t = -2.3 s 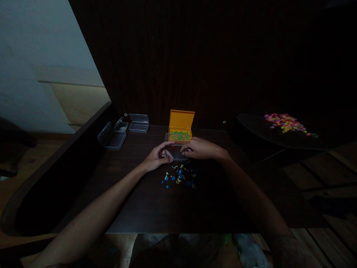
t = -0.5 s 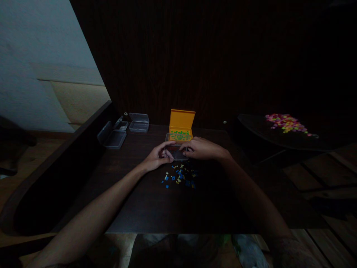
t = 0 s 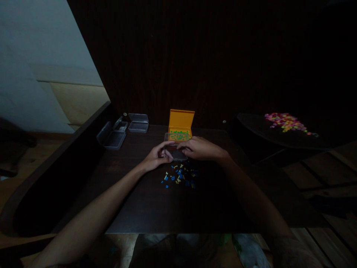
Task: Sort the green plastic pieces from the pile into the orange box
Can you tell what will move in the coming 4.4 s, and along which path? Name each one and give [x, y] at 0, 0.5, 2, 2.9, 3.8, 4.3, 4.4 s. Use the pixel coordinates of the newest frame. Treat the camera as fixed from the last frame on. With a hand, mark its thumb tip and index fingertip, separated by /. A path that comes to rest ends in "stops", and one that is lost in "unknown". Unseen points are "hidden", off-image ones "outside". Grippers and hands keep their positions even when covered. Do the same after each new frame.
right hand: [184, 151]/[177, 151] [182, 156]/[176, 160] [185, 157]/[179, 157] [194, 147]/[191, 149] [189, 154]/[182, 154] [192, 149]/[183, 150] [195, 147]/[185, 147]

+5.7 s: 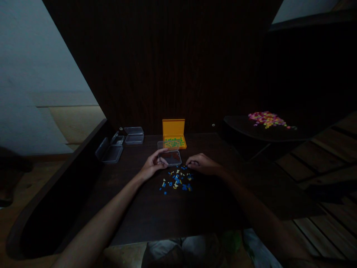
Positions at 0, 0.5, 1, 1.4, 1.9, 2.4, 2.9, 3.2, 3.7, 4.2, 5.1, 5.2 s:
right hand: [189, 166]/[186, 167] [191, 170]/[188, 170] [190, 170]/[188, 170] [190, 169]/[190, 169] [190, 168]/[190, 168] [176, 160]/[176, 161] [173, 161]/[174, 162] [173, 160]/[173, 162] [174, 159]/[174, 160] [173, 158]/[173, 159] [183, 154]/[181, 156] [189, 161]/[188, 162]

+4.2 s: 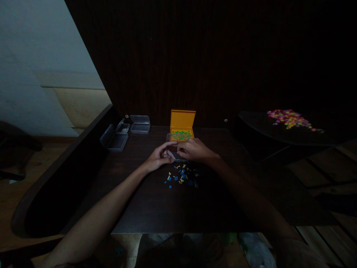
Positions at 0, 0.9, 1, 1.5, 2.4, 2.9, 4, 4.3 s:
right hand: [180, 152]/[179, 153] [191, 149]/[189, 150] [198, 156]/[195, 158] [197, 168]/[191, 169] [197, 168]/[195, 167] [198, 169]/[196, 168] [191, 160]/[191, 160] [178, 152]/[175, 154]

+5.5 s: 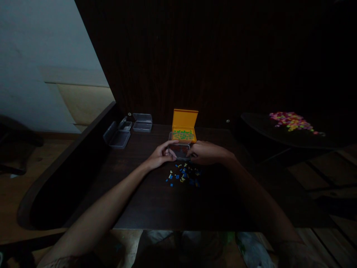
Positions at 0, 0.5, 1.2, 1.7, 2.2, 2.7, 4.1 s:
right hand: [192, 160]/[192, 164] [195, 160]/[191, 162] [187, 162]/[174, 159] [188, 162]/[174, 158] [185, 162]/[173, 156] [194, 151]/[184, 145] [187, 170]/[187, 166]

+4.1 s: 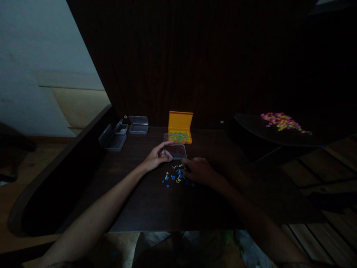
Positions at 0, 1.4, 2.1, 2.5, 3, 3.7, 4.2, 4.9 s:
right hand: [183, 171]/[183, 167] [173, 154]/[171, 154] [181, 158]/[171, 160] [191, 160]/[177, 161] [190, 159]/[176, 159] [188, 162]/[177, 158] [183, 164]/[172, 151] [182, 161]/[172, 152]

